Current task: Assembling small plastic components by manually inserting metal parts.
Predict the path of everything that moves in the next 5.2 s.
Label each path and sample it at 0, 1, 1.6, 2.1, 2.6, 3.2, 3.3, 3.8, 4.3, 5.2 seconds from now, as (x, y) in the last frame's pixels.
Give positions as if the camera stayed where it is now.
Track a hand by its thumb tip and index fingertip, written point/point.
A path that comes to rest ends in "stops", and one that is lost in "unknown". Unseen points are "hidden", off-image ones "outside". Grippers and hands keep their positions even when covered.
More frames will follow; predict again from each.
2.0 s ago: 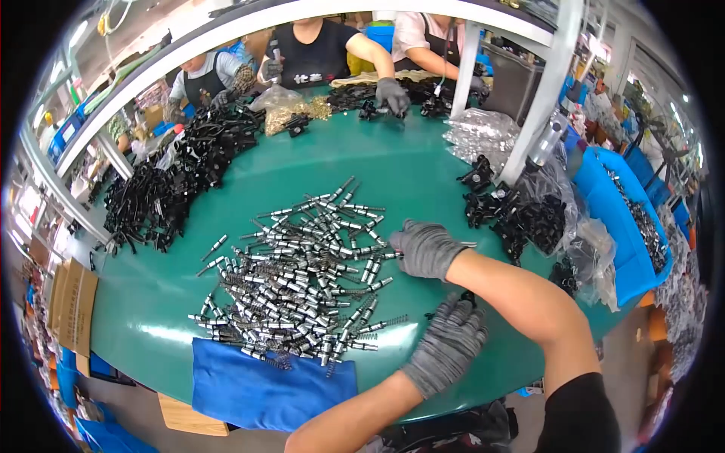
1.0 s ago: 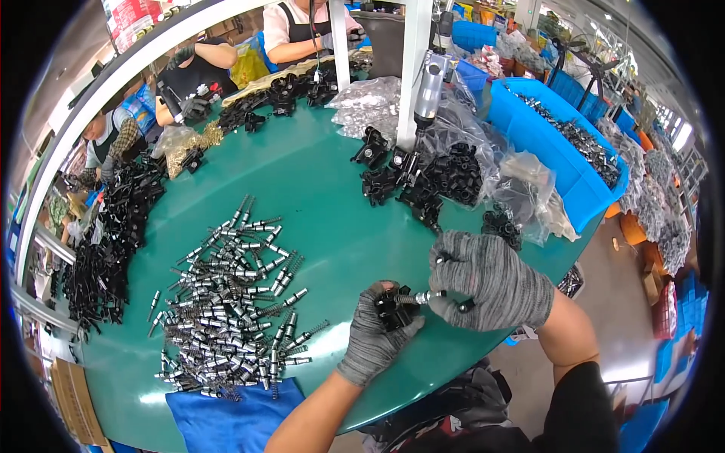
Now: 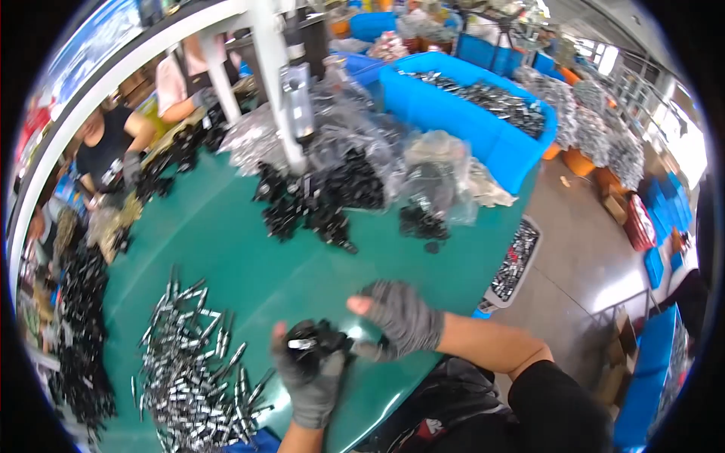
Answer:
black-handled circlip pliers: (372, 342) (400, 208) (411, 230) (397, 231) (402, 230) (401, 249) (387, 262) (371, 257) (352, 270) (369, 307)
black plastic housing: (317, 343) (340, 351) (342, 352) (343, 353) (345, 354) (346, 352) (344, 353) (345, 350) (348, 350) (356, 352)
metal piston with spring: (300, 343) (332, 350) (334, 350) (335, 352) (338, 352) (340, 349) (337, 350) (338, 347) (342, 347) (352, 344)
small black circlip: hidden (360, 238) (360, 238) (363, 257) (362, 258) (366, 277) (351, 289) (340, 291) hidden hidden
left hand: (346, 358)/(284, 325) (369, 370)/(319, 329) (369, 369)/(324, 330) (371, 371)/(327, 333) (370, 368)/(330, 333) (370, 369)/(330, 333) (369, 370)/(330, 333) (369, 366)/(330, 332) (372, 365)/(332, 330) (385, 362)/(348, 328)
right hand: (358, 346)/(346, 296) (416, 190)/(401, 173) (418, 211)/(396, 196) (414, 197)/(394, 186) (423, 199)/(405, 184) (414, 223)/(394, 207) (406, 239)/(380, 219) (387, 237)/(367, 210) (348, 279)/(333, 254) (342, 396)/(337, 365)

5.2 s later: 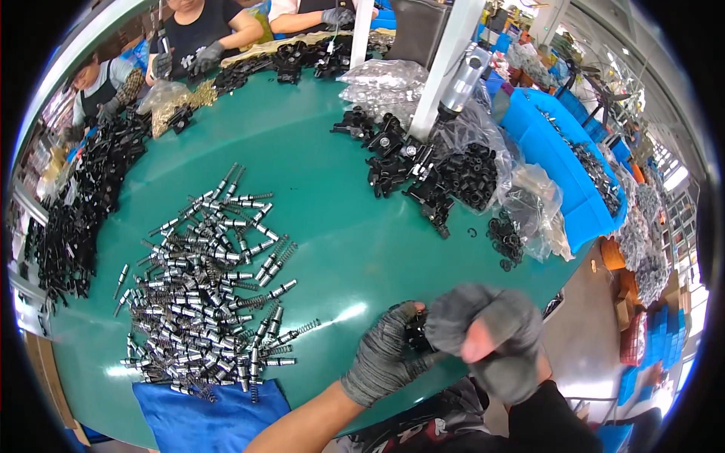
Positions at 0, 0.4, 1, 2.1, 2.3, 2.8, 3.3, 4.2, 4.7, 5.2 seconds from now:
black-handled circlip pliers: (510, 293) (535, 319) (480, 200) hidden hidden hidden (507, 261) (526, 326) (514, 322) (495, 277)
black plastic housing: (417, 333) (426, 329) (424, 327) (428, 330) (426, 327) (427, 327) (424, 326) (432, 325) (429, 326) (379, 309)
left hand: (440, 353)/(421, 307) (436, 352)/(416, 309) (434, 349)/(415, 303) (441, 352)/(422, 305) (438, 351)/(419, 305) (437, 350)/(417, 301) (437, 347)/(419, 292) (436, 346)/(426, 314) (430, 352)/(413, 323) (381, 316)/(352, 275)
right hand: (508, 370)/(476, 341) (583, 322)/(579, 288) (479, 202)/(480, 195) (457, 237)/(459, 219) (455, 239)/(456, 223) (448, 243)/(450, 229) (445, 326)/(428, 303) (582, 343)/(526, 297) (582, 315)/(536, 267) (559, 240)/(532, 217)

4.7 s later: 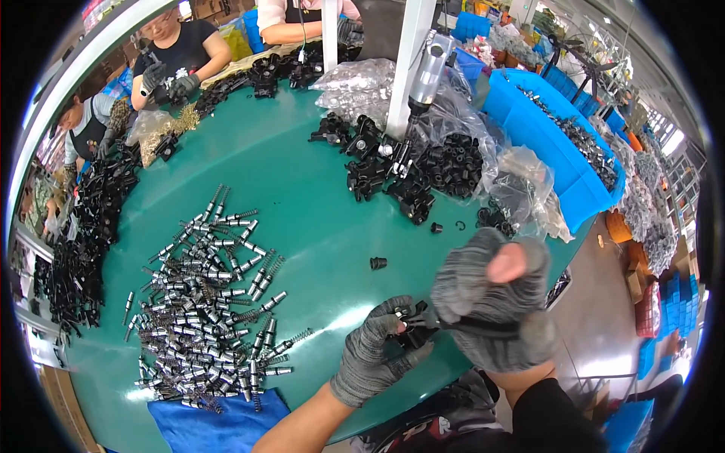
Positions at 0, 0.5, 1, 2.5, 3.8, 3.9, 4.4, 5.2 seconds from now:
black-handled circlip pliers: (473, 326) (475, 271) (479, 265) (468, 288) (491, 210) (490, 213) (484, 228) (473, 220)
black plastic housing: (415, 326) (357, 312) hidden (339, 216) stops
black plastic housing: (412, 200) (412, 200) (412, 200) (392, 325) (403, 338) (402, 336) (417, 355) (405, 350)
metal piston with spring: hidden hidden hidden (436, 308) (389, 334) (387, 334) (388, 337) (390, 342)
small black circlip: hidden hidden hidden hidden (468, 223) (469, 229) (464, 249) hidden
left hand: (421, 351)/(400, 324) (361, 321)/(325, 285) (380, 212)/(371, 167) (398, 343)/(389, 305) (414, 364)/(388, 308) (416, 364)/(386, 308) (416, 367)/(416, 335) (414, 372)/(390, 320)
right hand: (550, 317)/(498, 264) (541, 225)/(508, 204) (525, 223)/(504, 209) (453, 312)/(451, 293) (508, 186)/(497, 171) (505, 192)/(495, 179) (510, 207)/(498, 188) (474, 223)/(470, 198)

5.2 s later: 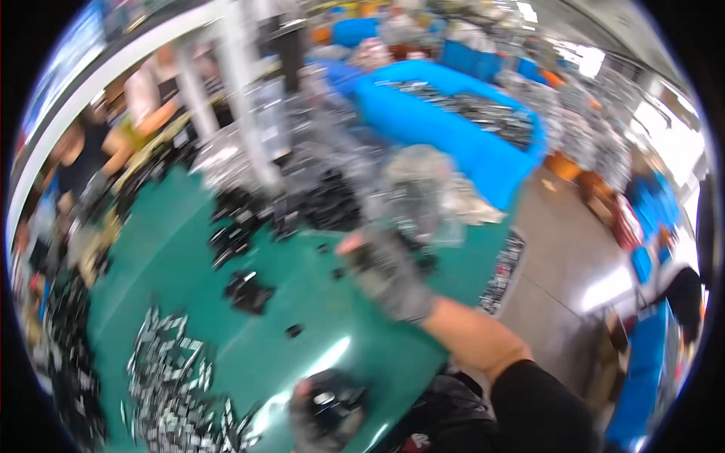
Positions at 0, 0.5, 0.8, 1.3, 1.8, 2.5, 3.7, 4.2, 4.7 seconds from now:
black-handled circlip pliers: (365, 258) (390, 396) (320, 440) (360, 409) (339, 402) (354, 277) (354, 253) (343, 360) (343, 357)
black plastic housing: (334, 405) (349, 382) (348, 382) (365, 378) (348, 380) (319, 380) (335, 378) (316, 382) (325, 386)
metal piston with spring: (324, 399) (343, 378) (348, 378) hidden hidden (314, 381) (329, 378) hidden hidden
black rubber cap: (338, 273) (338, 273) (338, 273) (338, 273) (338, 273) (338, 273) (336, 251) (308, 377) hidden
left hand: (364, 416)/(310, 384) (372, 395)/(334, 364) (376, 398)/(334, 365) (392, 395)/(353, 361) (373, 392)/(337, 365) (352, 388)/(306, 362) (358, 393)/(313, 364) (353, 396)/(295, 365) (353, 392)/(308, 368)
right hand: (366, 262)/(356, 236) (420, 400)/(396, 341) outside/(316, 417) (342, 396)/(355, 391) (333, 396)/(331, 370) (343, 274)/(348, 252) (342, 258)/(348, 241) (335, 384)/(314, 369) (333, 379)/(319, 362)

